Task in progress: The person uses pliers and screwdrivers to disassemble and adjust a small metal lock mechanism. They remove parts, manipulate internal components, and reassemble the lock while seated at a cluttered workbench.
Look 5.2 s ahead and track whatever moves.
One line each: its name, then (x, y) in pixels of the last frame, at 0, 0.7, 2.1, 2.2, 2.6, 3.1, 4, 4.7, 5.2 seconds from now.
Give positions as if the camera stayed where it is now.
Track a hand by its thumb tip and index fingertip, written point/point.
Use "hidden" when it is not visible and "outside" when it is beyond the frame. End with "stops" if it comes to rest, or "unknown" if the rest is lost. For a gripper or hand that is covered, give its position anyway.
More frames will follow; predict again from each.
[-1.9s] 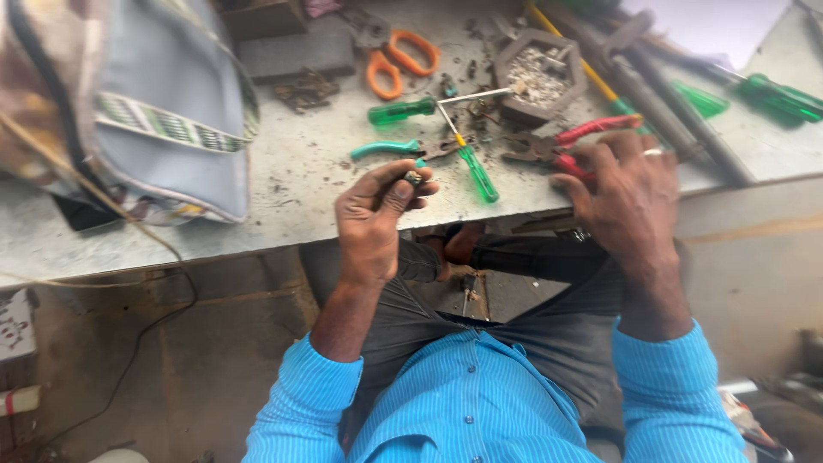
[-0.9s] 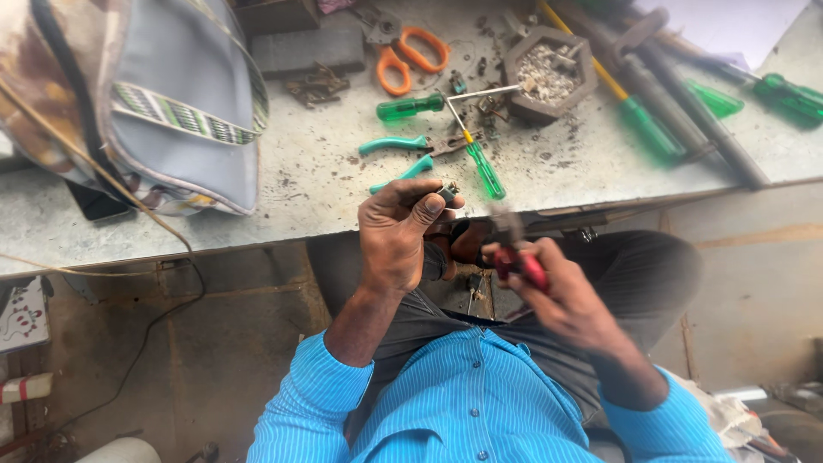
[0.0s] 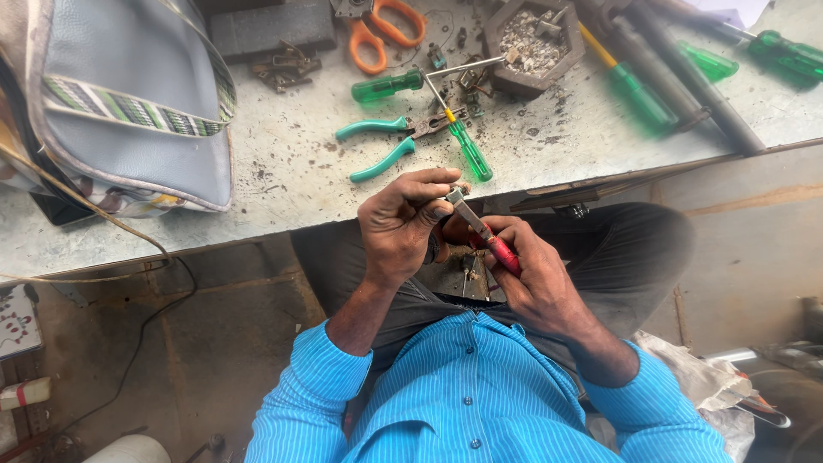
red-handled combination pliers: (487, 235) (489, 235) (453, 230) (455, 233) (460, 221) (417, 242) (390, 240) (406, 236) (466, 252)
small metal lock mechanism: (459, 189) (463, 188) (455, 174) (460, 176) (476, 171) (433, 204) (406, 194) (423, 188) (490, 206)
long yellow-shaft screwdriver with green handle: (601, 51) (601, 51) (625, 47) (635, 56) (703, 130) (600, 223) (578, 159) (616, 138) (564, 136)
small green screwdriver with yellow collar: (458, 129) (458, 129) (458, 129) (458, 129) (458, 129) (458, 129) (501, 123) (503, 92) (503, 92)
green screwdriver with bare steel shaft: (422, 78) (422, 78) (422, 78) (422, 78) (422, 78) (422, 78) (434, 72) (439, 75) (439, 75)
left hand: (445, 210)/(444, 193) (471, 221)/(450, 179) (485, 248)/(485, 242) (490, 258)/(486, 249) (497, 251)/(482, 245) (447, 266)/(431, 268) (420, 257)/(408, 264) (434, 253)/(426, 257) (475, 292)/(484, 272)
right hand: (490, 256)/(486, 237) (485, 249)/(505, 238) (643, 117)/(670, 95) (660, 126)/(680, 110) (714, 225)/(730, 210) (626, 263)/(635, 240) (620, 198)/(626, 177) (696, 209)/(693, 164) (489, 220)/(526, 205)

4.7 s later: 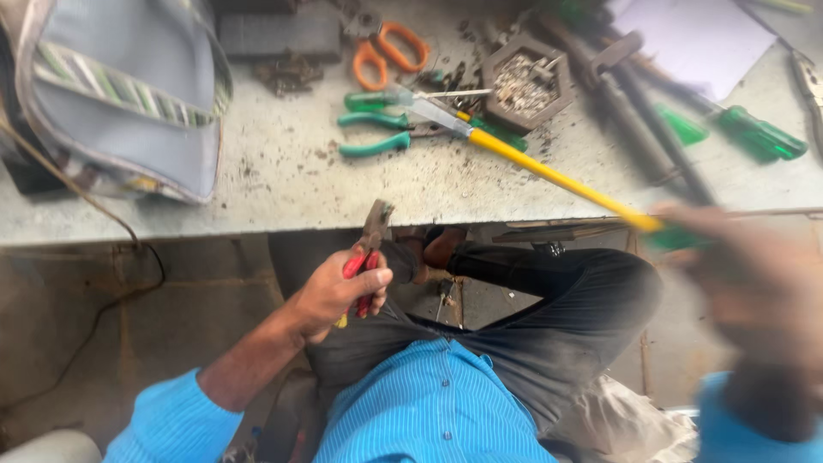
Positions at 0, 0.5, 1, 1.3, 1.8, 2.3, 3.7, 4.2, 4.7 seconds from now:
red-handled combination pliers: (364, 255) (422, 278) (424, 279) (401, 264) (355, 243) (358, 228) (353, 226) (352, 231) (350, 234)
small metal lock mechanism: (387, 208) (450, 235) (452, 238) (425, 224) (372, 202) (378, 192) (372, 191) (373, 198) (373, 199)
long yellow-shaft screwdriver with green handle: (572, 184) (513, 168) (540, 172) (504, 146) (481, 237) (479, 249) (474, 252) (491, 256) (506, 244)
left hand: (390, 275)/(382, 279) (426, 321)/(438, 302) (416, 324)/(436, 308) (422, 296)/(416, 297) (380, 269)/(366, 277) (380, 261)/(363, 263) (377, 257)/(356, 255) (373, 265)/(351, 264) (373, 266)/(352, 264)
right hand: (647, 263)/(647, 218) (447, 249)/(484, 238) (453, 246)/(488, 237) (440, 250)/(472, 231) (526, 295)/(521, 262) (533, 294)/(527, 269) (529, 287)/(513, 270) (552, 288)/(535, 268) (565, 283)/(569, 248)

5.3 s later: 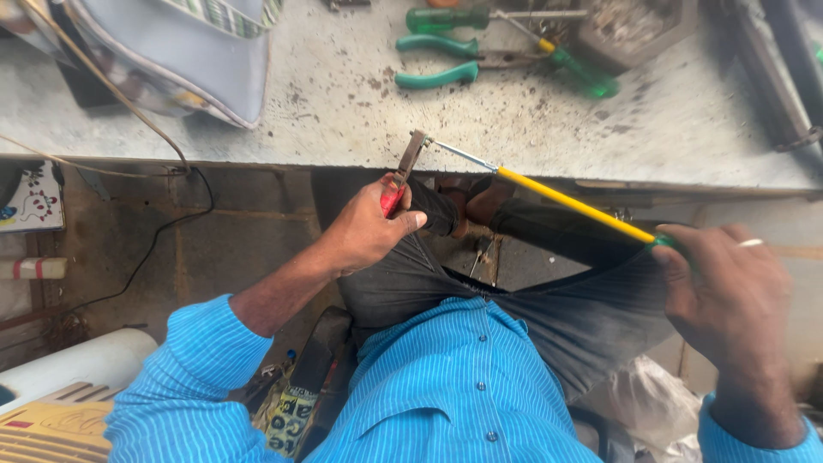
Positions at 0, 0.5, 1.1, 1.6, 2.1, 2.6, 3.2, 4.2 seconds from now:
red-handled combination pliers: (400, 180) (402, 178) (404, 170) (399, 171) (386, 181) (375, 194) (373, 190) (356, 192)
small metal lock mechanism: (424, 139) (426, 140) (426, 132) (416, 130) (405, 135) (387, 139) (376, 148) (363, 144)
long yellow-shaft screwdriver with green handle: (579, 206) (584, 198) (578, 181) (573, 186) (601, 159) (563, 97) (528, 125) (528, 125)
left hand: (423, 218)/(401, 216) (423, 220)/(401, 220) (428, 211)/(407, 211) (413, 212)/(398, 215) (396, 220)/(401, 206) (377, 209)/(395, 206) (373, 205)/(384, 212) (354, 204)/(371, 204)
right hand: (656, 254)/(672, 238) (670, 244)/(679, 227) (668, 244)/(692, 205) (647, 242)/(669, 208) (681, 212)/(696, 196) (603, 130)/(630, 103) (373, 150)/(389, 150) (448, 154)/(449, 147)

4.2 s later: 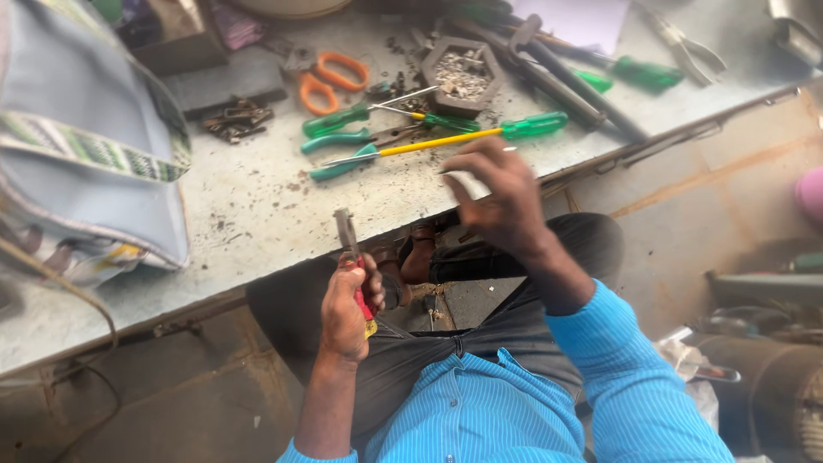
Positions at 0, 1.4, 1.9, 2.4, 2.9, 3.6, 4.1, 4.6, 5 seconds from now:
red-handled combination pliers: (354, 261) (409, 336) (404, 373) (397, 331) (389, 333) (382, 386) (383, 395) (386, 387) (381, 369)
small metal lock mechanism: (345, 215) (401, 280) (396, 277) (392, 273) (383, 277) (370, 322) (372, 332) (375, 323) (370, 307)
left hand: (356, 272)/(371, 267) (406, 339)/(427, 339) (409, 379)/(419, 372) (406, 359)/(414, 347) (398, 352)/(407, 336) (384, 410)/(401, 383) (385, 422)/(401, 392) (388, 412)/(404, 385) (380, 395)/(398, 371)
right hand: (442, 178)/(445, 169) (462, 287)/(466, 282) (466, 233)/(463, 251) (469, 210)/(464, 223) (463, 170)/(459, 182) (452, 172)/(445, 183) (454, 212)/(447, 220) (461, 215)/(454, 222) (467, 249)/(460, 257)

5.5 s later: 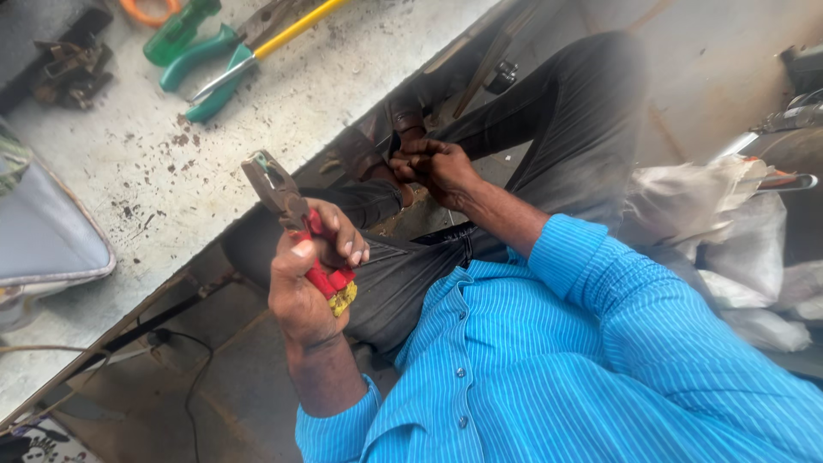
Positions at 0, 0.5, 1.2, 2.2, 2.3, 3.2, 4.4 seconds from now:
red-handled combination pliers: (305, 228) (304, 230) (306, 232) (308, 192) (304, 190) (269, 191) (283, 188)
small metal lock mechanism: (261, 161) (261, 161) (264, 162) (269, 131) (264, 129) (216, 122) (258, 122)
left hand: (303, 248)/(330, 225) (302, 251)/(331, 226) (308, 252)/(336, 228) (328, 204)/(336, 197) (327, 201)/(334, 193) (266, 206)/(283, 170) (290, 205)/(305, 177)
right hand: (417, 157)/(407, 147) (415, 110)/(410, 107) (415, 95)/(414, 87) (370, 125)/(372, 119) (275, 70)/(272, 68) (272, 47)/(264, 43) (279, 125)/(285, 123)

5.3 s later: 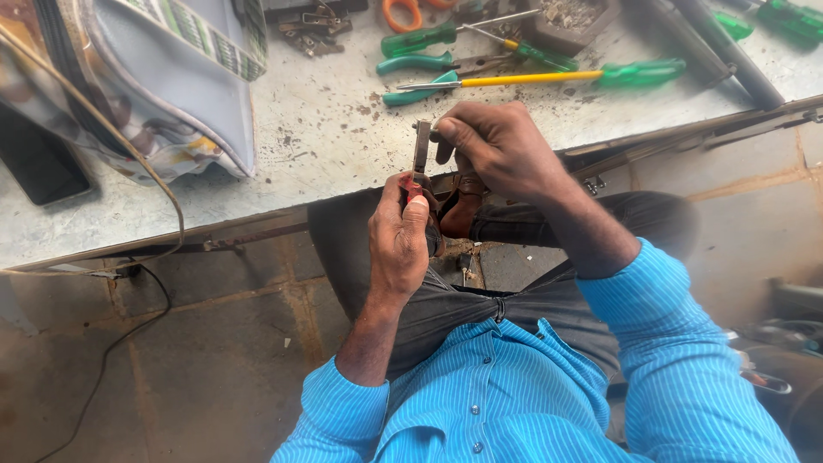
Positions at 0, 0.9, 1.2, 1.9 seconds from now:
small metal lock mechanism: (427, 127) (425, 129) (431, 130) (408, 126)
right hand: (448, 132)/(448, 146) (435, 139)/(438, 138) (441, 142)/(444, 129) (454, 198)/(450, 192)

